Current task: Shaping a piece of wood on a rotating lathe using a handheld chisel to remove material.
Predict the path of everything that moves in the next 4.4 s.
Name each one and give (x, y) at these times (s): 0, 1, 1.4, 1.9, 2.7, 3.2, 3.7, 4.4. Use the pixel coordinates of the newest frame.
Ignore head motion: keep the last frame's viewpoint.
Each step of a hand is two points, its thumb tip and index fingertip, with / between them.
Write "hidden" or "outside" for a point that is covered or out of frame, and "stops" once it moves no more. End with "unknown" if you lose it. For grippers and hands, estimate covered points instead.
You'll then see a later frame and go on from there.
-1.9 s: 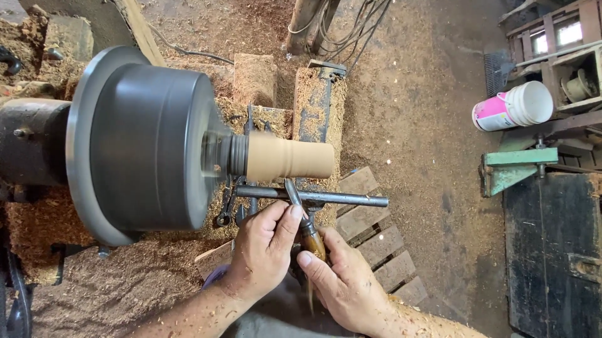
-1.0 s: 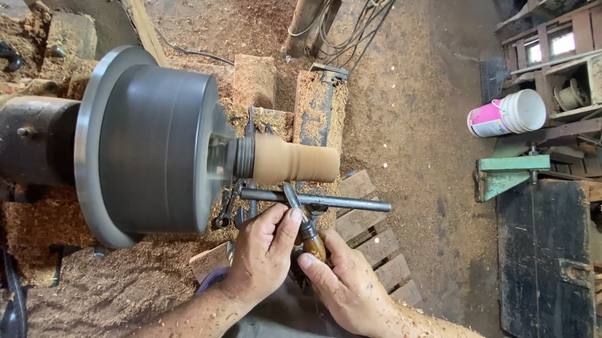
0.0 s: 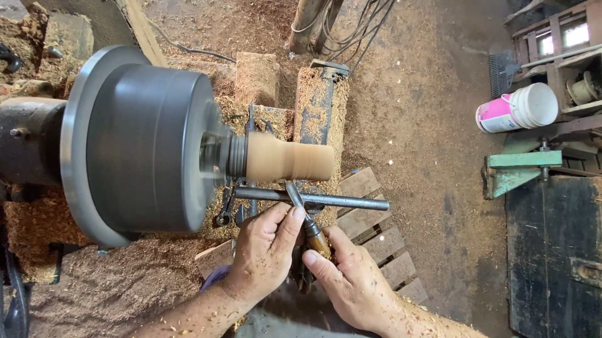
left hand: (299, 211)/(294, 234) (292, 214)/(286, 236) stops
right hand: (308, 254)/(313, 250) (303, 257)/(313, 254) (301, 252)/(312, 252) (301, 252)/(314, 252) (304, 254)/(317, 250) (305, 254)/(317, 247) (304, 252)/(321, 250) (305, 251)/(325, 254)

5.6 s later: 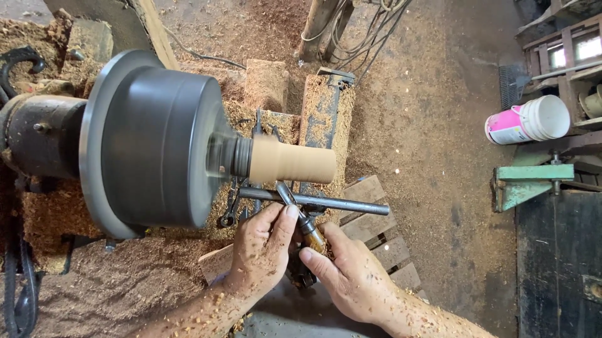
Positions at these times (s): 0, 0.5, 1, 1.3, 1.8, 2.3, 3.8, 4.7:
wood-handled turning chisel: (305, 224) (306, 224) (309, 224) (312, 225) (315, 227) (317, 228) (322, 229) (238, 266)
left hand: (291, 209)/(293, 231) (292, 208)/(290, 234) (305, 210)/(300, 235) (315, 212)/(312, 236) (330, 211)/(323, 241) (337, 212)/(330, 243) (354, 216)/(334, 241) (202, 266)/(223, 272)
right hand: (305, 251)/(317, 247) (305, 251)/(317, 247) (315, 252)/(318, 240) (324, 252)/(327, 247) (336, 254)/(336, 248) (343, 254)/(343, 250) (354, 258)/(354, 253) outside/(274, 324)

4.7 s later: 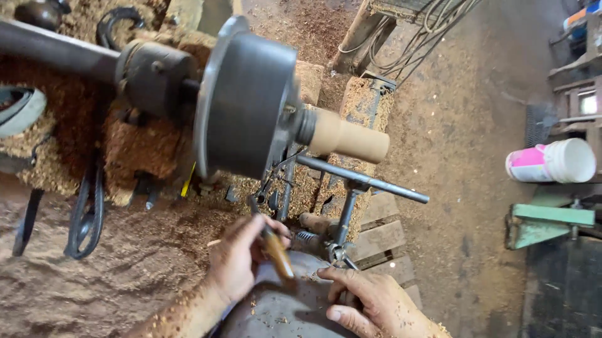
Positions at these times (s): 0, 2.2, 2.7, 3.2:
wood-handled turning chisel: (269, 239) (261, 185) stops

